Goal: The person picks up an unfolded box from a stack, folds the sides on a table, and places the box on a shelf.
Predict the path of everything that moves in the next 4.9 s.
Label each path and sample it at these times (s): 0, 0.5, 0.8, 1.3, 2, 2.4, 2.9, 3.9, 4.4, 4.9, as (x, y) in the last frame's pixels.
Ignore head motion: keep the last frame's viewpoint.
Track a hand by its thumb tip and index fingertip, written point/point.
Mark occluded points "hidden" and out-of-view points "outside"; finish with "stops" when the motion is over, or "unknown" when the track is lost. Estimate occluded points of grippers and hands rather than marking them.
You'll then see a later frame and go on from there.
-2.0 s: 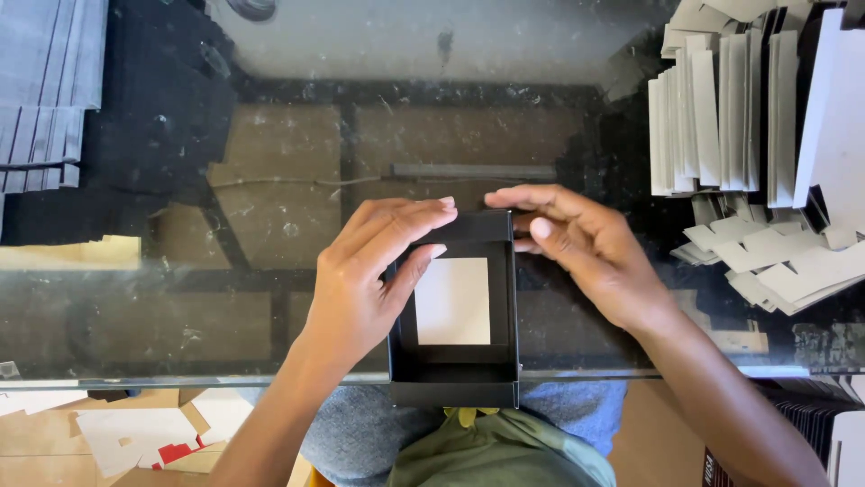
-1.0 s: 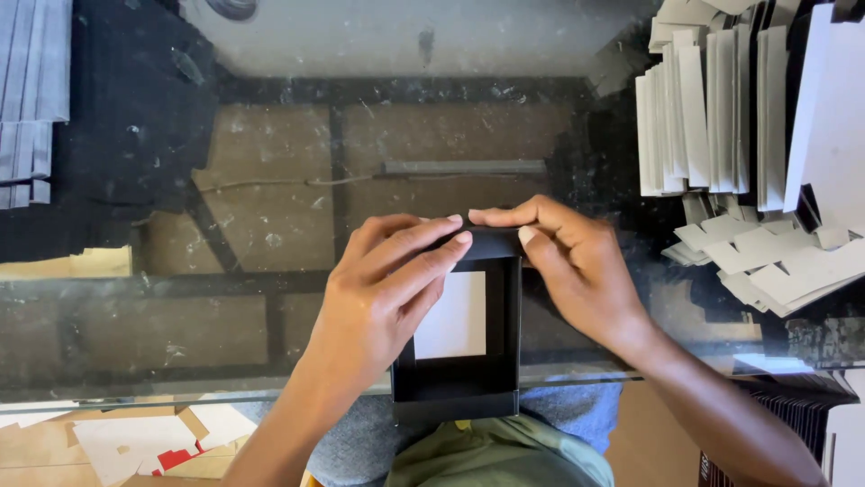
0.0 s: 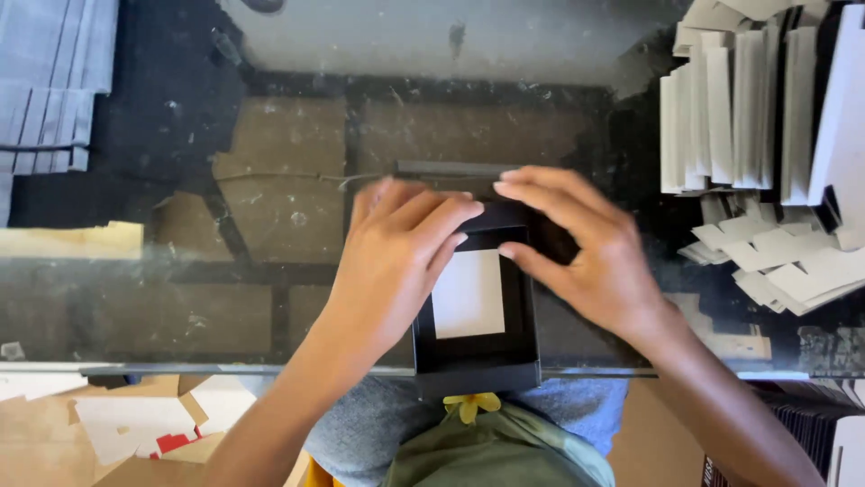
black cardboard tray box with white center: (473, 300) (471, 295) (461, 300) (455, 293) (461, 261) (464, 257) stops
left hand: (450, 232)/(472, 211) (445, 246)/(462, 193) (410, 244)/(426, 217) (510, 231)/(504, 226) (496, 335)/(457, 294) (463, 294)/(471, 290) (465, 280)/(480, 286) (509, 307)/(474, 285) (506, 304)/(475, 273) (505, 304)/(479, 264)
right hand: (505, 241)/(500, 186) (500, 230)/(486, 196) (505, 252)/(488, 215) (549, 330)/(513, 299) (491, 354)/(498, 309) (521, 346)/(513, 315) (532, 310)/(506, 291) (538, 307)/(491, 290) (532, 302)/(504, 312) (536, 305)/(492, 311)

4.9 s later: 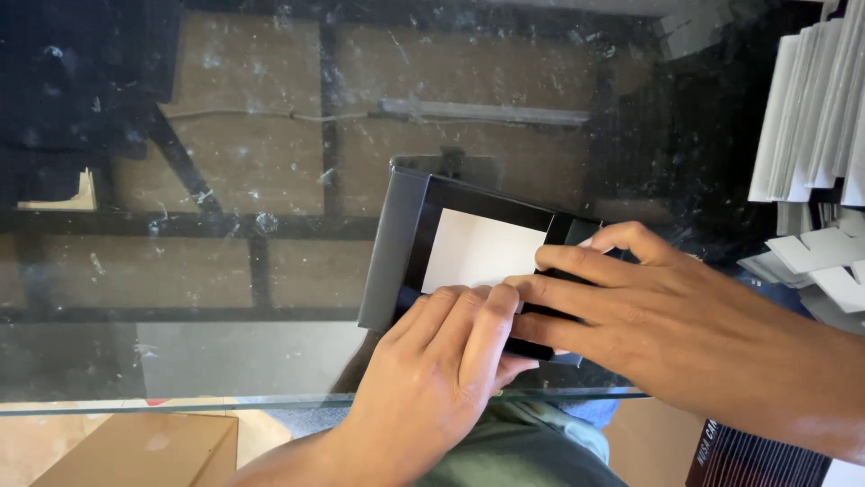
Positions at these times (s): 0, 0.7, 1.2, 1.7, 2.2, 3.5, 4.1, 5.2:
left hand: (541, 344)/(508, 289) (536, 342)/(510, 284) (538, 344)/(512, 282) (541, 347)/(501, 293) (496, 309)/(520, 317) (502, 325)/(513, 329) (507, 314)/(521, 332) (535, 331)/(539, 337)
right hand: (573, 332)/(516, 337) (578, 325)/(521, 329) (590, 319)/(515, 332) (574, 337)/(525, 339) (579, 352)/(549, 341) (576, 330)/(560, 343) (577, 326)/(562, 341) (573, 334)/(545, 319)

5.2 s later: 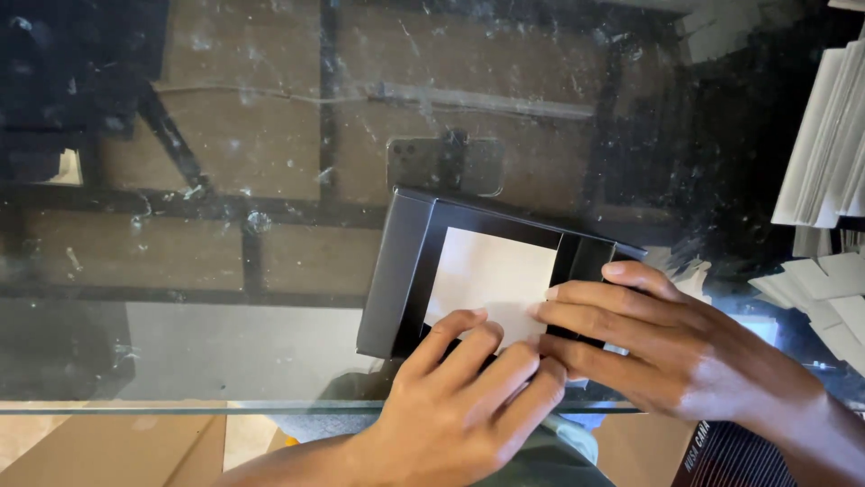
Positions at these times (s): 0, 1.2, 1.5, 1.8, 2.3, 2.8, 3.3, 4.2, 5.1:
black cardboard tray box with white center: (492, 287) (475, 282) (485, 297) (504, 319) (516, 335) (519, 315) (523, 323) (517, 330) (508, 326)
left hand: (544, 362)/(547, 365) (481, 329)/(516, 285) (552, 342)/(550, 303) (422, 423)/(448, 222) (467, 429)/(454, 267) (471, 485)/(443, 277) (462, 359)/(453, 263) (465, 309)/(393, 185) (416, 400)/(444, 259)
right hand: (579, 358)/(551, 340) (572, 370)/(584, 242) (581, 372)/(595, 238) (584, 474)/(632, 274) (585, 406)/(633, 247) (596, 392)/(654, 229) (590, 399)/(640, 240) (538, 406)/(650, 291) (578, 392)/(672, 244)

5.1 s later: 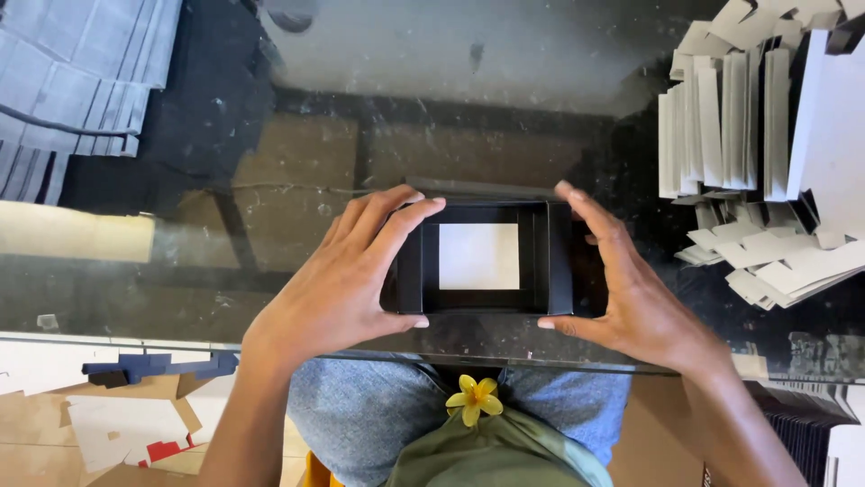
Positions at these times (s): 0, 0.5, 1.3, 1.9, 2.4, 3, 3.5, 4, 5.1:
black cardboard tray box with white center: (481, 257) (480, 188) hidden hidden hidden hidden hidden hidden hidden
white and black die-cut box blank: (835, 135) (835, 135) (835, 135) (835, 135) (835, 135) outside outside (446, 249) (505, 276)
left hand: (422, 330)/(437, 205) (441, 258)/(476, 225) outside outside (403, 249)/(417, 223) (412, 298)/(422, 286) outside (234, 289)/(307, 231) (440, 284)/(445, 269)
right hand: (543, 327)/(572, 194) (527, 262)/(575, 129) (489, 191)/(506, 109) (497, 188)/(505, 113) outside outside outside (568, 374)/(550, 383) (557, 292)/(560, 241)

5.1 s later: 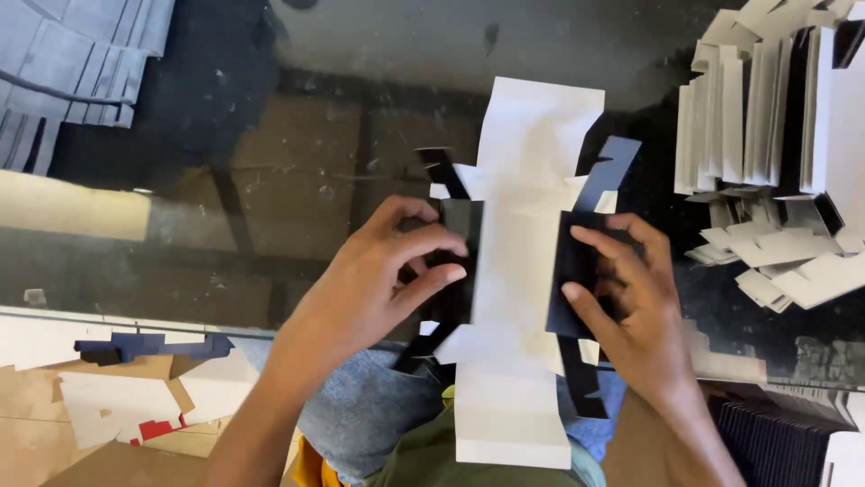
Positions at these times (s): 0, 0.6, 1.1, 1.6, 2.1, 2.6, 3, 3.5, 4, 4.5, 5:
left hand: (457, 273)/(461, 257) (457, 261)/(492, 215) (460, 259)/(502, 174) (454, 258)/(518, 178) (457, 256)/(494, 165) (496, 206)/(511, 162) (472, 195)/(501, 185) (479, 195)/(500, 194) (477, 166)/(493, 161) (479, 179)/(491, 173) (509, 187)/(502, 197)
right hand: (574, 286)/(579, 234) (559, 281)/(572, 202) (548, 272)/(583, 177) (547, 269)/(563, 191) (535, 277)/(539, 196) (535, 275)/(530, 197) (553, 231)/(562, 182) (541, 190)/(536, 182) (541, 190)/(530, 179) (540, 192)/(531, 187) (565, 194)/(565, 144)

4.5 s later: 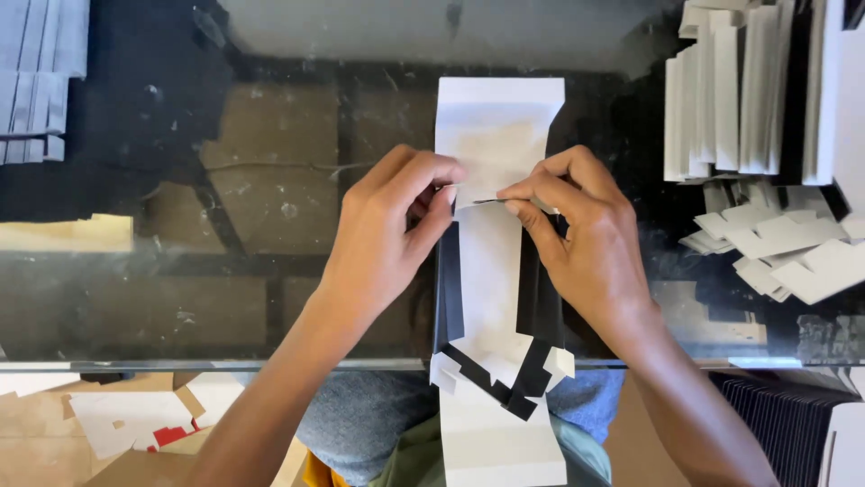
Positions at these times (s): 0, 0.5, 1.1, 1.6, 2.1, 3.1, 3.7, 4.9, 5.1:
white and black die-cut box blank: (492, 280) (494, 285) (491, 285) (484, 291) (485, 292) (496, 316) (498, 321) (486, 337) (485, 336)
left hand: (447, 191)/(458, 185) (481, 194)/(473, 208) (480, 200)/(465, 211) (476, 193)/(466, 205) (480, 197)/(467, 207) (443, 226)/(449, 205) (456, 238)/(455, 221) (454, 245)/(482, 225) (461, 250)/(481, 225)
right hand: (516, 197)/(505, 192) (542, 200)/(539, 142) (541, 200)/(558, 108) (538, 213)/(532, 153) (518, 199)/(542, 160) (523, 219)/(554, 176) (538, 230)/(568, 221) (542, 268)/(542, 192) (527, 265)/(515, 209)

